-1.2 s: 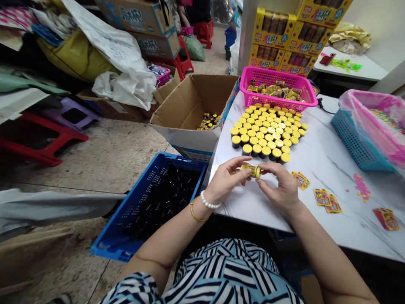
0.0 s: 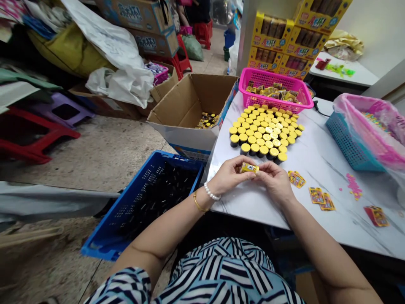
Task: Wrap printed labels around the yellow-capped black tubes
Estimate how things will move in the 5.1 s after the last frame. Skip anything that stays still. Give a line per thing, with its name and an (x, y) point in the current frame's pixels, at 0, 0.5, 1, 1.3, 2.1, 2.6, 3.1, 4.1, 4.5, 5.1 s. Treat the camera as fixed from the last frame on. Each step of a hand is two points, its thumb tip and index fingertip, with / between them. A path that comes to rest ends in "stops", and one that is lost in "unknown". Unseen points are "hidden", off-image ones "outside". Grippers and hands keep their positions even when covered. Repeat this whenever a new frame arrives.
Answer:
yellow-capped black tube: (252, 169) (253, 174) (252, 168) (282, 73) hidden hidden hidden hidden hidden hidden
yellow printed label sleeve: (249, 168) (251, 173) (250, 165) (281, 76) hidden hidden hidden hidden hidden hidden
yellow-capped black tube: (282, 159) (282, 159) (282, 159) (282, 159) (282, 159) (282, 159) (282, 159) (287, 158) (266, 164) (261, 167)
yellow printed label sleeve: hidden hidden hidden hidden (266, 174) (252, 179) (252, 171) (249, 171) (251, 166) (249, 167)
left hand: (258, 175)/(256, 167) (252, 164)/(253, 169) (250, 161)/(252, 169) (253, 171)/(253, 167) (269, 182)/(265, 178) (250, 179)/(244, 154) (246, 173)/(245, 176) (247, 171)/(247, 172) (249, 166)/(247, 168) (247, 164)/(245, 166)
right hand: (255, 173)/(257, 169) (256, 176)/(257, 172) (255, 164)/(255, 161) (288, 83)/(284, 86) (272, 179)/(270, 176) (252, 174)/(247, 171) (256, 169)/(255, 176) (286, 157)/(291, 154) (272, 167)/(271, 157) (265, 171)/(267, 161)

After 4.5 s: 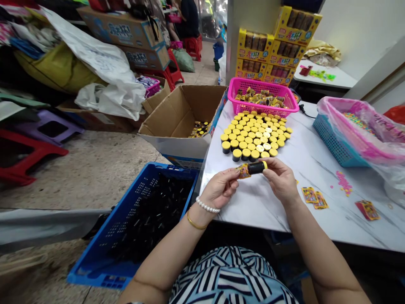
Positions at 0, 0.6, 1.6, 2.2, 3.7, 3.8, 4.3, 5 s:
yellow-capped black tube: (257, 167) (252, 171) (250, 176) (250, 171) (253, 170) (253, 172) (254, 172) (249, 175)
left hand: (241, 171)/(240, 172) (238, 169)/(237, 171) (247, 173)/(247, 171) (253, 171)/(252, 167) (249, 176)/(245, 175) (249, 177)/(246, 177) (249, 176)/(243, 177) (253, 182)/(250, 172)
right hand: (262, 170)/(261, 160) (256, 174)/(257, 164) (253, 182)/(253, 168) (254, 177)/(254, 162) (256, 175)/(260, 167) (257, 176)/(260, 168) (257, 176)/(259, 167) (253, 180)/(253, 167)

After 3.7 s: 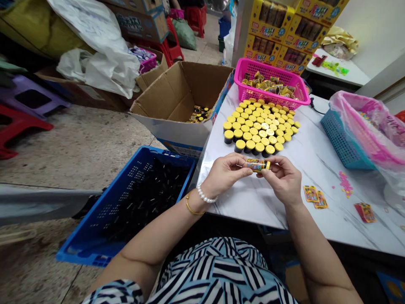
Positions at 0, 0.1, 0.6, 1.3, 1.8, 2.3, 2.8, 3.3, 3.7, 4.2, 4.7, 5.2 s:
yellow-capped black tube: (259, 165) (259, 167) (260, 168) (255, 170) (255, 172) (254, 173) (256, 174) (255, 176) (254, 174) (252, 171) (261, 171) (259, 178)
yellow printed label sleeve: (255, 165) (255, 167) (253, 168) (246, 172) (250, 172) (250, 174) (252, 174) (252, 178) (250, 174) (248, 171) (259, 168) (258, 174)
left hand: (254, 171)/(249, 170) (254, 173)/(251, 172) (254, 171)/(247, 172) (257, 178)/(255, 167) (258, 180)/(260, 165) (254, 179)/(258, 169) (255, 179)/(258, 168) (257, 183)/(259, 171) (254, 180)/(260, 164) (258, 179)/(262, 163) (258, 179)/(266, 162) (257, 183)/(261, 167)
right hand: (262, 171)/(267, 162) (263, 172)/(266, 163) (262, 172)/(265, 162) (258, 176)/(259, 162) (257, 179)/(260, 163) (255, 179)/(257, 165) (260, 170)/(258, 166) (257, 170)/(259, 171) (258, 171)/(259, 166) (259, 168)/(260, 166) (259, 180)/(256, 160) (252, 191)/(256, 172)

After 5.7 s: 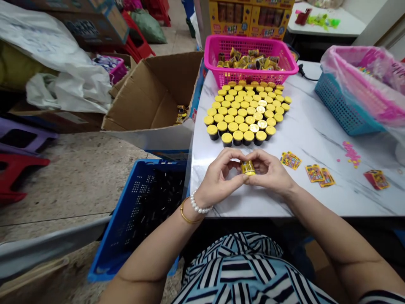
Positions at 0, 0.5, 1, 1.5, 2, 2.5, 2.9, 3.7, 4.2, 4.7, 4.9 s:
yellow-capped black tube: (248, 170) (245, 162) (239, 160) (269, 122) (265, 124) (265, 120) (264, 120) (260, 125) (260, 131) stops
yellow printed label sleeve: (247, 168) (240, 159) (233, 160) (264, 120) (259, 122) (260, 118) (259, 120) (256, 122) (255, 128) stops
left hand: (251, 175)/(249, 160) (242, 163)/(240, 151) (242, 165)/(241, 154) (266, 108)/(263, 110) (261, 117)/(258, 115) (257, 114)/(251, 121) (258, 111)/(255, 111) (262, 122)/(257, 110) (268, 123)/(254, 120) (262, 119)/(254, 127) (265, 123)/(258, 128)
right hand: (243, 182)/(246, 163) (247, 167)/(244, 149) (249, 167)/(244, 156) (276, 129)/(280, 111) (270, 131)/(270, 117) (271, 130)/(274, 117) (276, 129)/(274, 118) (268, 134)/(269, 122) (265, 139)/(263, 129) (265, 138)/(266, 131) (259, 137)/(265, 130)

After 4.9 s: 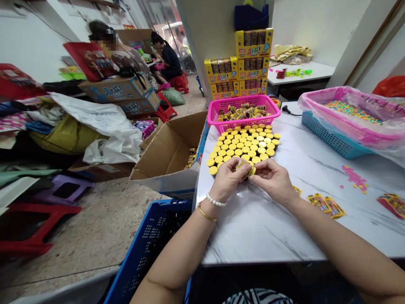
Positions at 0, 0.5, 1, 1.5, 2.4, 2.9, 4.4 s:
left hand: (252, 165)/(250, 168) (254, 167)/(249, 169) (252, 166)/(248, 166) (249, 161)/(247, 174) (247, 161)/(249, 173) (248, 161)/(247, 168) (248, 164)/(241, 154)
right hand: (250, 177)/(256, 169) (259, 177)/(255, 172) (258, 175)/(258, 168) (255, 178)/(251, 162) (257, 178)/(255, 170) (254, 176)/(255, 166) (258, 173)/(260, 161)

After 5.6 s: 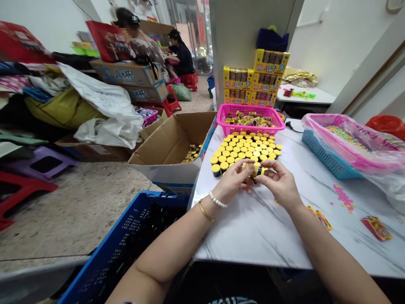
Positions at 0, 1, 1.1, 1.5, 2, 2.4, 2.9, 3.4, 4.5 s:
yellow-capped black tube: (256, 170) (256, 168) (256, 168) (257, 170) (254, 176) (258, 172) (256, 171) (256, 175) (254, 179)
left hand: (255, 166)/(256, 165) (256, 169)/(254, 161) (256, 170)/(255, 163) (258, 172)/(256, 164) (260, 174)/(257, 175) (257, 168)/(253, 172) (260, 172)/(257, 169) (255, 164)/(250, 174) (256, 169)/(252, 178)
right hand: (257, 177)/(262, 166) (263, 177)/(263, 167) (265, 176)/(262, 168) (261, 177)/(262, 167) (261, 185)/(256, 179) (262, 179)/(263, 174) (258, 178)/(261, 171) (256, 183)/(256, 166) (257, 181)/(261, 180)

